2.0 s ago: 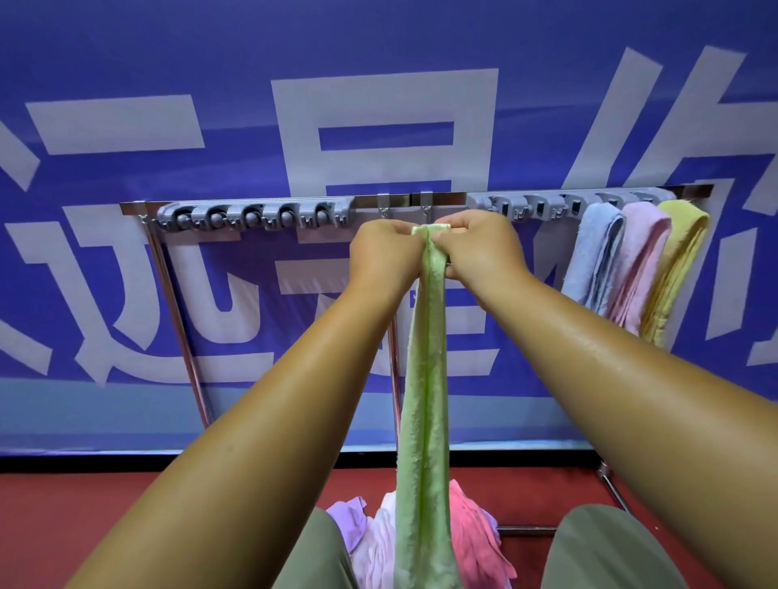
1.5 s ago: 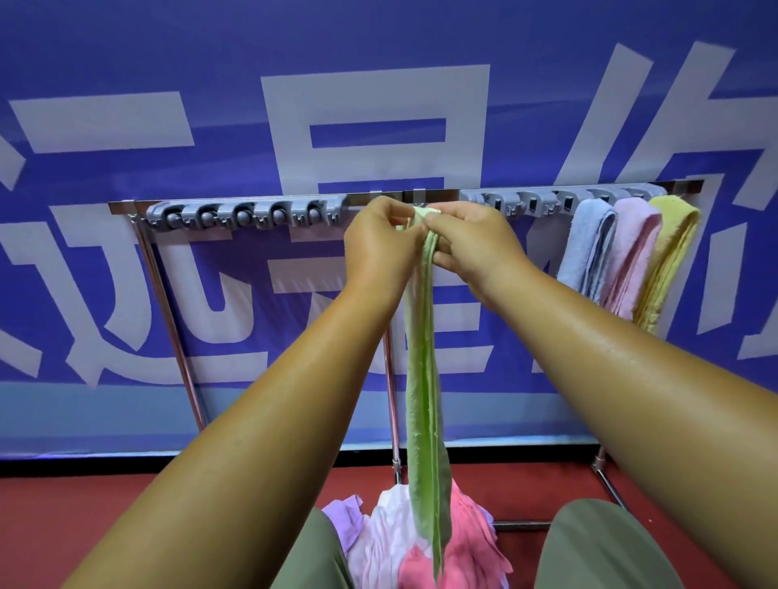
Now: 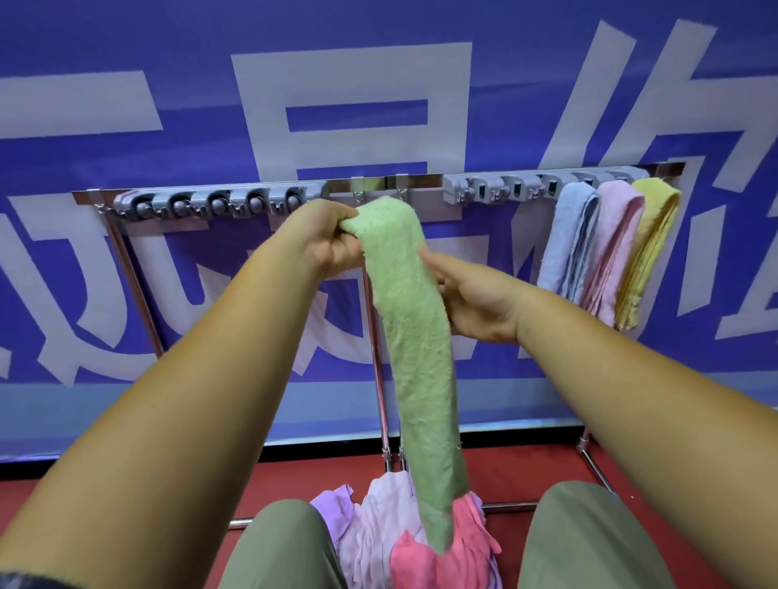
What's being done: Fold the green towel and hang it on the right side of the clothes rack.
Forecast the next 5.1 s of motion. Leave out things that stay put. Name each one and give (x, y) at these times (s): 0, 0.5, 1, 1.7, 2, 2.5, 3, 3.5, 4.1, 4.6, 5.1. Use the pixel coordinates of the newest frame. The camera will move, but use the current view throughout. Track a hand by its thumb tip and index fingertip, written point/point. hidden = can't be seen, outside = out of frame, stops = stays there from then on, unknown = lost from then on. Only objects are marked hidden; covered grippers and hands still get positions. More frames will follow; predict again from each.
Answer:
light green towel: (416, 346) (405, 360) (436, 330) (411, 354) (397, 331) (387, 265) (407, 322) (434, 322) (436, 267) (440, 255) (449, 246)
left hand: (362, 222)/(384, 220) (364, 241)/(393, 278) (424, 354)/(431, 354) (422, 304)/(433, 298) (403, 289)/(419, 287) (365, 265)/(374, 263) (391, 275)/(388, 264) (412, 267)/(413, 258) (421, 268)/(423, 268) (403, 261)/(403, 267) (393, 264)/(402, 262)
right hand: (417, 252)/(392, 287) (406, 276)/(398, 283) (454, 293)/(444, 291) (439, 344)/(434, 320) (443, 294)/(434, 300) (431, 265)/(415, 258) (410, 248)/(413, 263) (441, 246)/(443, 261) (458, 276)/(451, 272) (472, 260)/(459, 251) (478, 245)/(479, 256)

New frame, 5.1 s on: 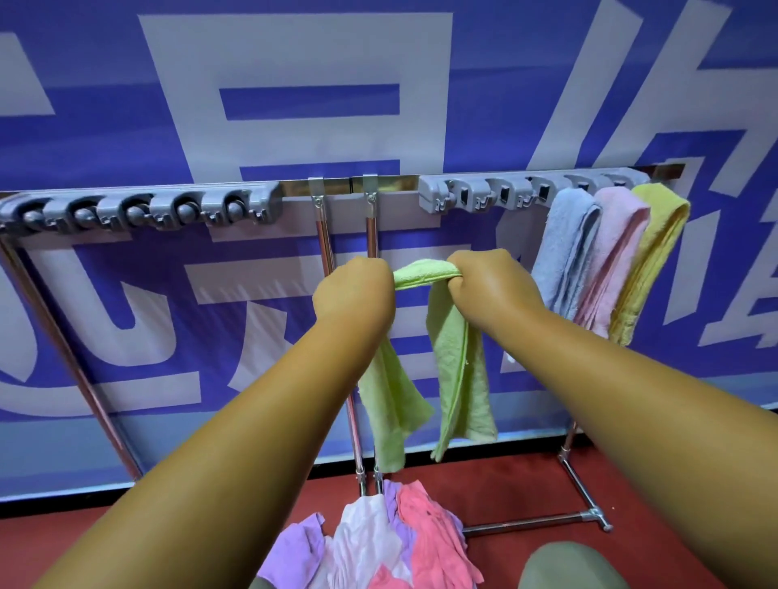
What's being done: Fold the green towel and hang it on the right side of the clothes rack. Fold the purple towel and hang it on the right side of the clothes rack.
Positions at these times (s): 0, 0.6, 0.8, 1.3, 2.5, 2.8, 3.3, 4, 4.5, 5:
light green towel: (428, 274) (487, 229) (510, 284) (518, 263) (530, 273) (523, 282) (512, 254) (508, 335) stops
left hand: (359, 296)/(370, 294) (453, 232)/(446, 238) (483, 219)/(476, 226) (519, 187)/(518, 194) (506, 209)/(499, 201) (514, 227)/(508, 228) (522, 266)/(505, 275) (464, 372)/(459, 386) (370, 479)/(370, 489) outside
right hand: (464, 273)/(464, 286) (529, 221)/(528, 235) (545, 214)/(545, 232) (572, 182)/(570, 199) (564, 203)/(564, 211) (557, 216)/(561, 221) (529, 274)/(545, 289) (496, 358)/(495, 373) (408, 468)/(406, 479) (386, 567)/(395, 588)

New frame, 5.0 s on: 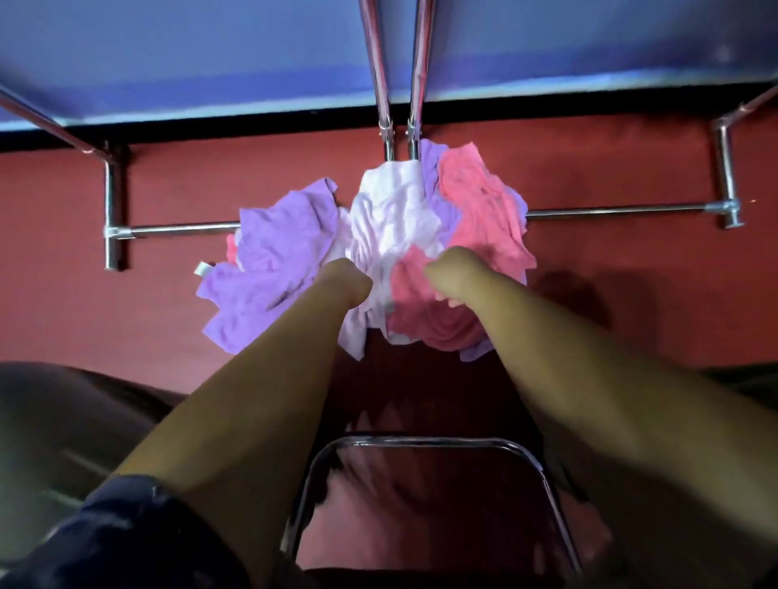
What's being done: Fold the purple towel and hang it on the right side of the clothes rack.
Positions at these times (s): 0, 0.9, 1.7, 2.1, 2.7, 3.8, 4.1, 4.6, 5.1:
purple towel: (270, 261) (285, 257) (478, 251) (541, 396) (423, 373) (480, 295) (475, 324) (454, 342) (444, 349)
left hand: (356, 286)/(353, 292) (366, 245)/(352, 244) (408, 116)/(444, 30) (541, 370)/(560, 288) (475, 134)/(465, 197) (397, 165)/(372, 210) (425, 221)/(429, 212) (409, 242)/(425, 238) (405, 229)/(430, 223)
right hand: (422, 264)/(432, 285) (391, 274)/(393, 235) (515, 178)/(528, 207) (546, 167)/(483, 212) (530, 210)/(477, 167) (622, 64)/(621, 133) (502, 133)/(504, 165) (455, 194)/(437, 209) (441, 211)/(433, 223)

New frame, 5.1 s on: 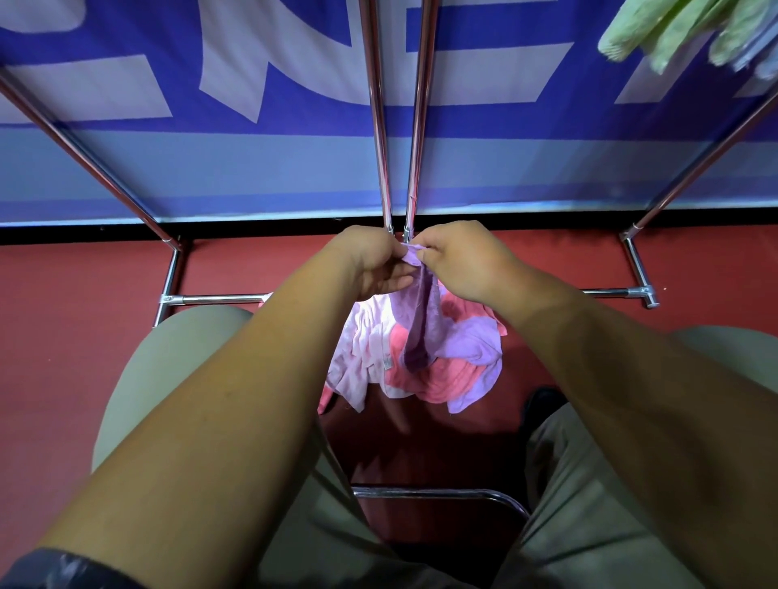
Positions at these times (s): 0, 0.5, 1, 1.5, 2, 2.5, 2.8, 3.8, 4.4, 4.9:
purple towel: (425, 316) (423, 314) (427, 296) (444, 274) (491, 182) hidden hidden hidden hidden hidden
left hand: (403, 264)/(418, 257) (393, 256)/(410, 252) (400, 254)/(418, 236) (390, 233)/(373, 236) outside unknown
right hand: (424, 251)/(420, 260) (434, 261)/(419, 266) (438, 227)/(426, 230) (514, 201)/(491, 196) outside unknown

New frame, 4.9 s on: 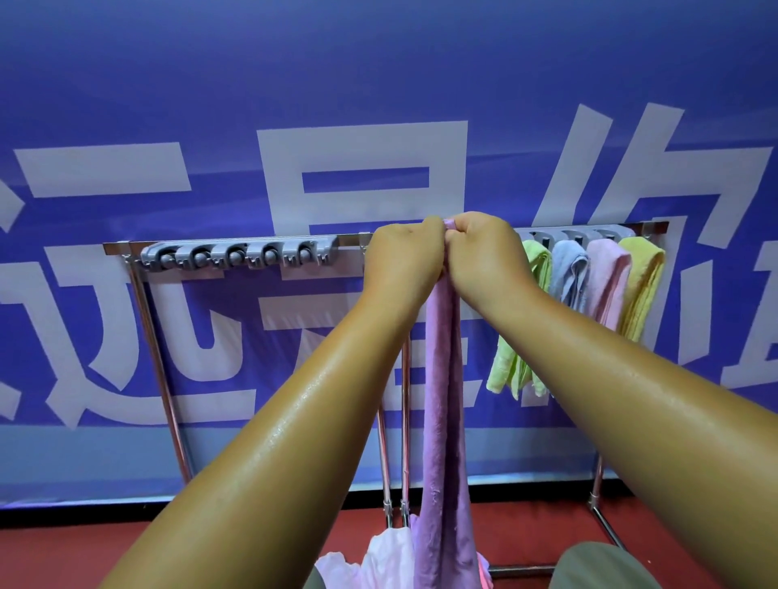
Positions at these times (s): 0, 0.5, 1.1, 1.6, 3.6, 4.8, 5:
purple towel: (444, 407) (446, 398) (434, 395) (446, 409) (454, 322) (445, 357) (438, 326)
left hand: (435, 225)/(439, 249) (441, 244)/(453, 238) (430, 287)/(430, 272) (450, 308)/(456, 311) (424, 356)/(424, 369) (420, 329)/(425, 329) (411, 334)/(415, 334)
right hand: (456, 236)/(442, 253) (463, 235)/(434, 218) (460, 240)/(453, 229) (472, 264)/(460, 262) (479, 327)/(470, 312) (464, 313)/(463, 311) (453, 321)/(458, 325)

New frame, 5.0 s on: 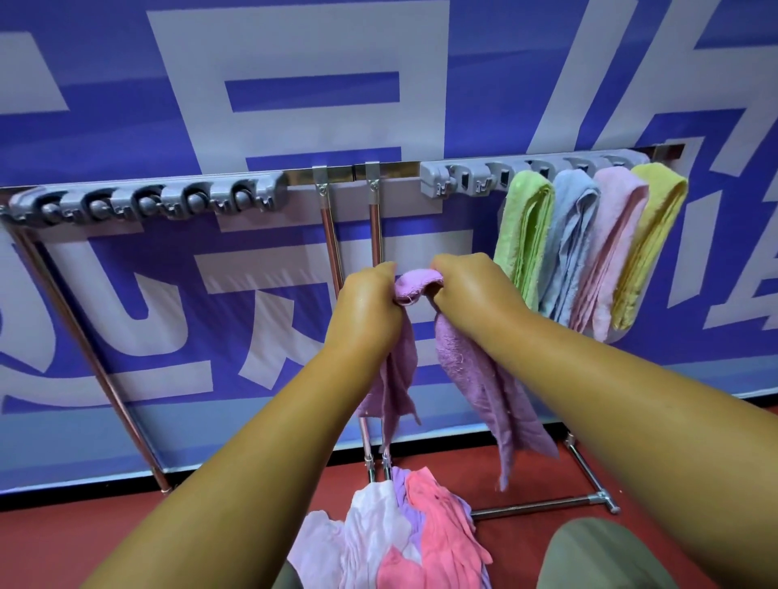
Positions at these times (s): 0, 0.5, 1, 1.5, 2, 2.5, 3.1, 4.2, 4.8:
purple towel: (417, 287) (418, 283) (443, 325) (454, 327) (445, 328) (460, 310) (468, 313) (462, 304) (447, 303)
left hand: (383, 299)/(388, 300) (394, 296)/(385, 296) (384, 347)/(383, 344) (381, 362)/(390, 344) (362, 387)/(375, 376) (358, 385)/(370, 367) (362, 380)/(364, 366) (356, 366)/(360, 349) (358, 391)/(378, 372)
right hand: (436, 280)/(443, 284) (444, 280)/(442, 286) (447, 276)/(444, 281) (464, 277)/(460, 286) (473, 265)/(475, 279) (494, 273)/(492, 286) (508, 274)/(504, 288) (501, 269)/(491, 279) (481, 261)/(467, 264)

